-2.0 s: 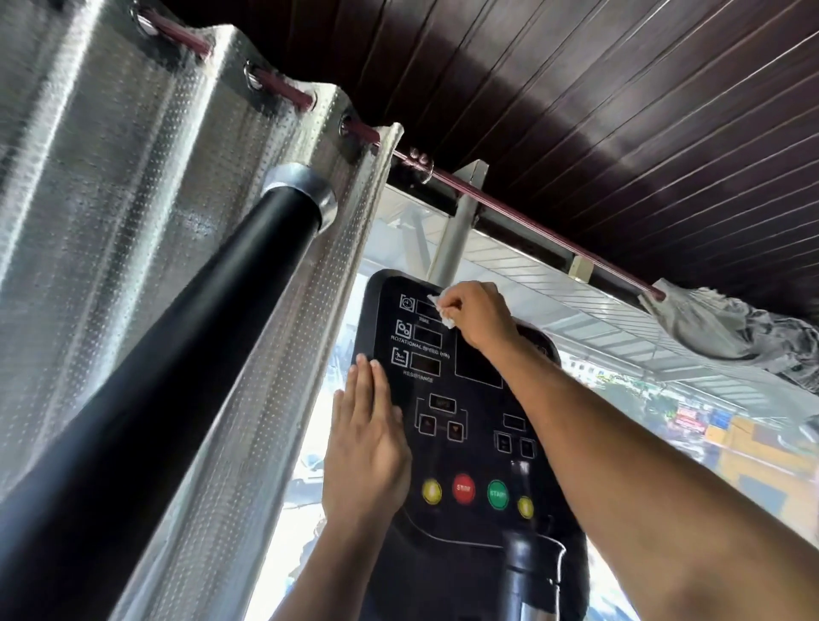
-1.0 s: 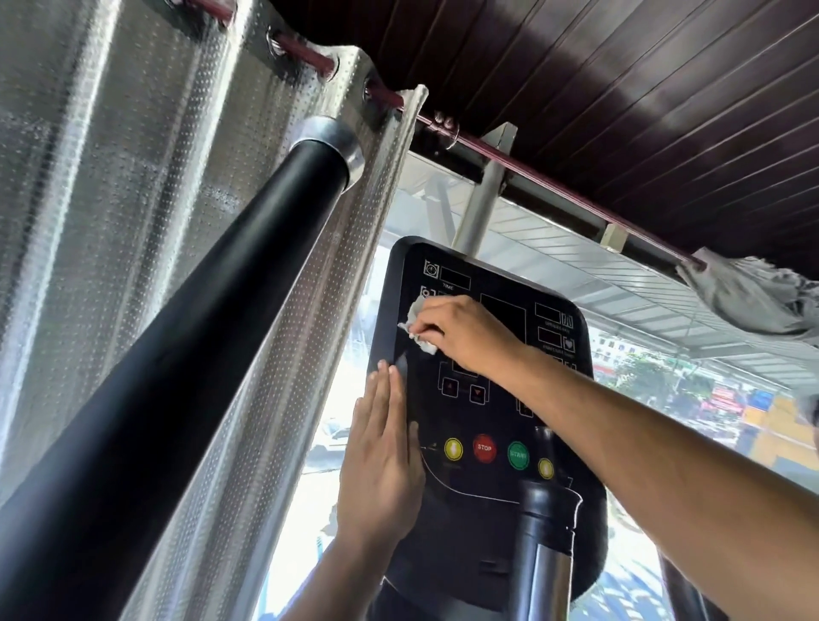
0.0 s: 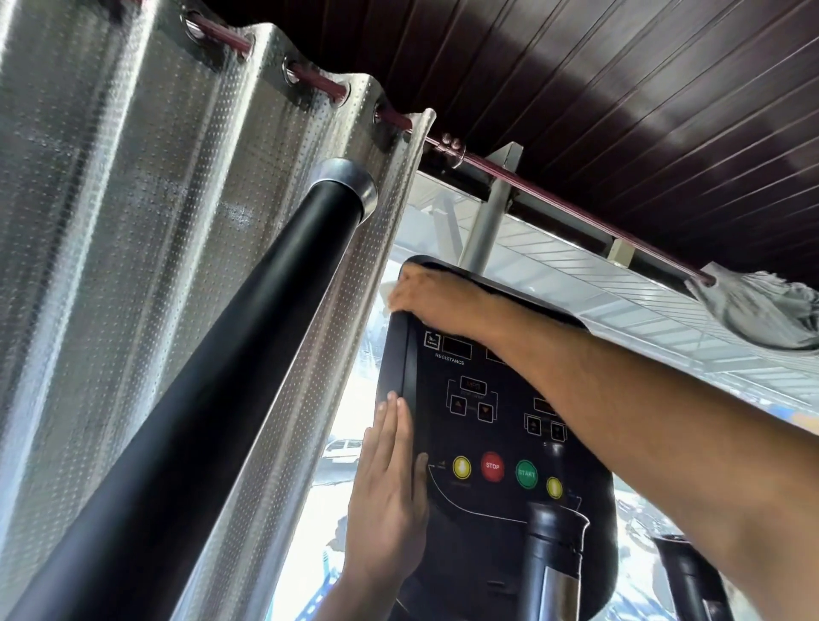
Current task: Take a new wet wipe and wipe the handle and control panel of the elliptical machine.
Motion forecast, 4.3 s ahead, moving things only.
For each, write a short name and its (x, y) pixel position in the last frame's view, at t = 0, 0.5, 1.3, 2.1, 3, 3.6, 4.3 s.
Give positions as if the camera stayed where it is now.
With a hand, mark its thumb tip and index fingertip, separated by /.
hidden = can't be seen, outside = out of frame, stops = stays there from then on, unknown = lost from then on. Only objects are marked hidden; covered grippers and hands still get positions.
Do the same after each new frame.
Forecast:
crumpled white wet wipe: (389, 294) (375, 355) (423, 349) (448, 388) (475, 375) (579, 420) (602, 467)
left hand: (418, 453)/(400, 400) (411, 454)/(399, 403) (391, 466)/(396, 406) (388, 472)/(393, 404) (405, 428)/(395, 381) (414, 442)/(411, 385) (425, 450)/(438, 391)
right hand: (411, 300)/(404, 306) (409, 353)/(383, 354) (432, 377)/(421, 355) (453, 403)/(448, 398) (473, 396)/(469, 376) (556, 451)/(571, 415) (569, 511)/(606, 469)

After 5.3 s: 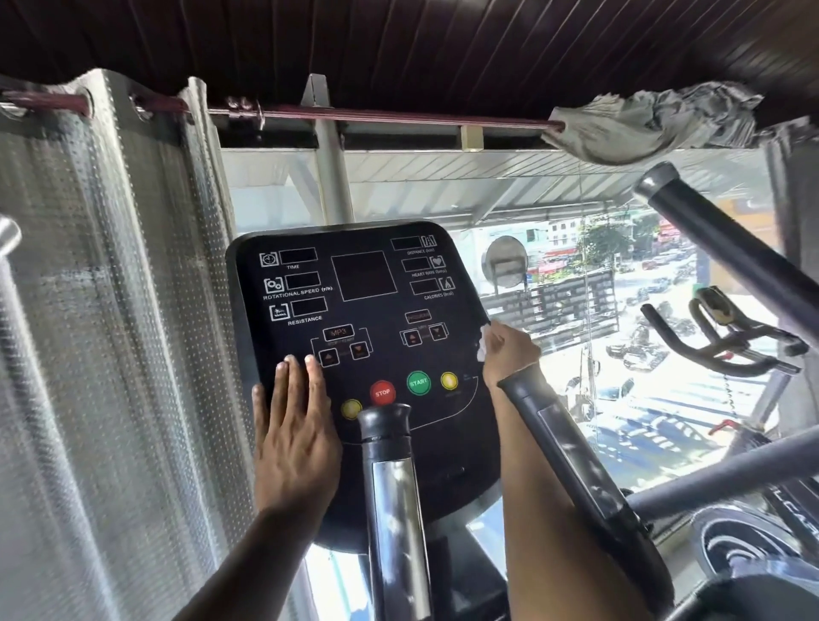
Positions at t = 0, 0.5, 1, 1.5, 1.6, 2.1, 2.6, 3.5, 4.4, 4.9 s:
crumpled white wet wipe: (484, 343) (490, 355) (496, 367) (528, 421) (519, 417) (512, 486) (446, 433) (470, 334) (464, 358) (469, 353)

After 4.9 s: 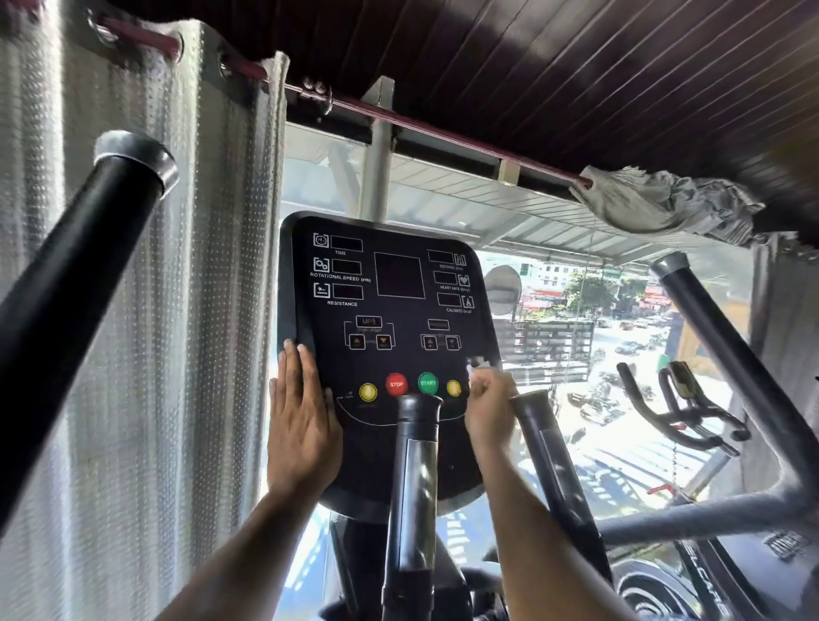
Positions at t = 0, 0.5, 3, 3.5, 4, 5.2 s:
crumpled white wet wipe: (476, 368) (416, 360) hidden (482, 417) (446, 462) (516, 427)
left hand: (322, 391)/(299, 349) (307, 408)/(287, 369) (302, 379)/(286, 349) (302, 384)/(285, 353) (310, 387)/(289, 354) (311, 393)/(293, 356)
right hand: (479, 390)/(468, 389) (418, 363)/(419, 364) unknown

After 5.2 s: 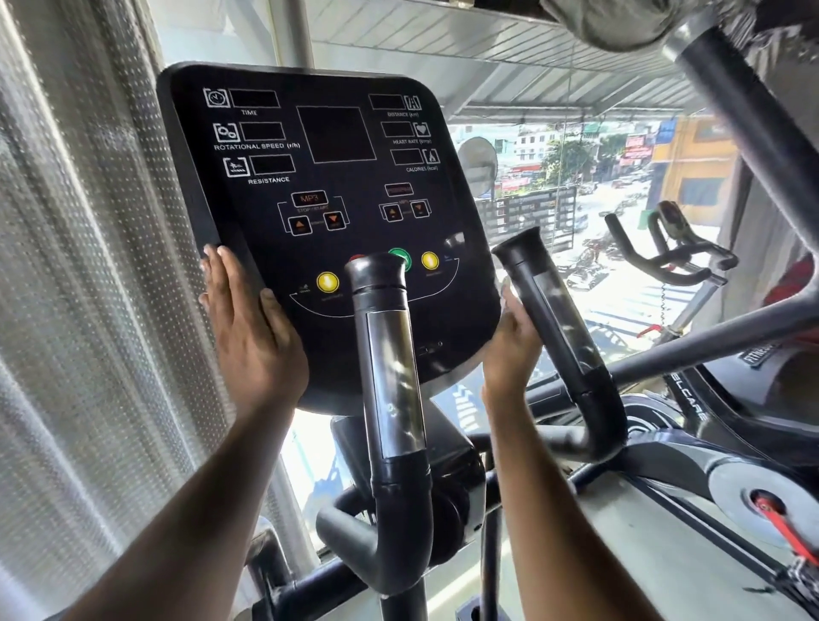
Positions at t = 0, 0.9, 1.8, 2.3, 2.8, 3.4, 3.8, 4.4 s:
crumpled white wet wipe: (505, 289) (447, 379) (210, 143) (184, 245) (147, 152) (244, 334) (258, 338) (281, 347)
left hand: (255, 294)/(218, 254) (268, 304)/(226, 264) outside outside outside outside unknown
right hand: (502, 317)/(496, 301) (450, 378)/(443, 376) (220, 148)/(203, 139) (215, 241)/(222, 255) (138, 144)/(137, 135) (264, 331)/(268, 330) unknown

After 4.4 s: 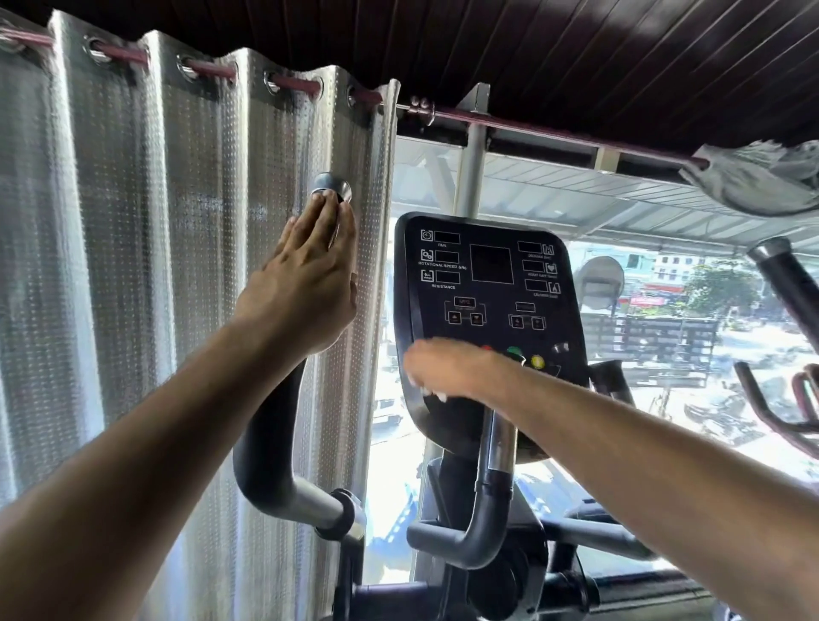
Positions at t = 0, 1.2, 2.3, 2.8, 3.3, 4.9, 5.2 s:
crumpled white wet wipe: (433, 391) (441, 346) (452, 407) (457, 415) (464, 426) (518, 463) (578, 430)
left hand: (344, 267)/(336, 193) (350, 280)/(365, 221) (433, 321)/(435, 284) unknown
right hand: (432, 361)/(436, 370) (457, 334)/(456, 334) (449, 432)/(445, 412) unknown

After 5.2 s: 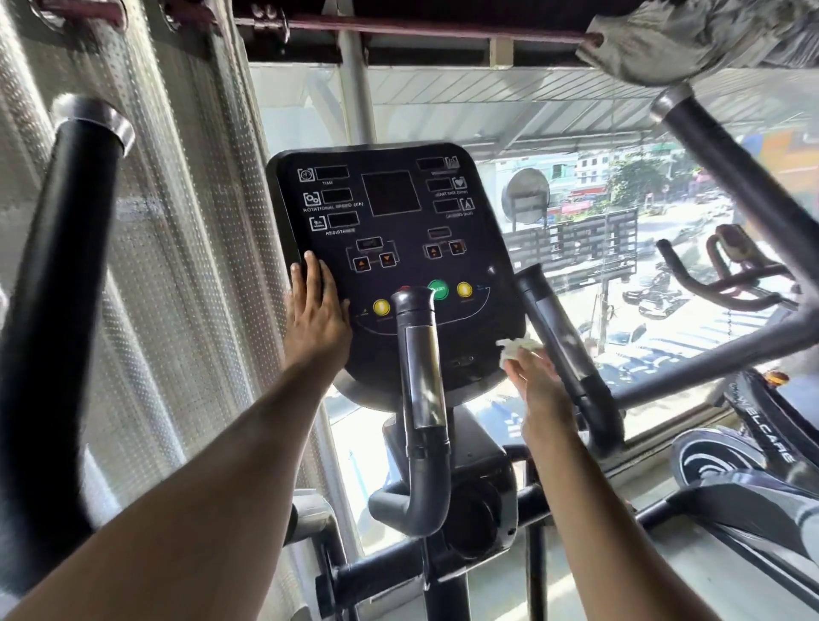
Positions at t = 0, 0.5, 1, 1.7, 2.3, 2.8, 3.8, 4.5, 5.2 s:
crumpled white wet wipe: (516, 350) (461, 522) outside hidden hidden hidden hidden hidden hidden
left hand: (342, 301)/(320, 263) (364, 546)/(356, 482) outside unknown
right hand: (514, 351)/(508, 349) (465, 518)/(469, 507) outside unknown

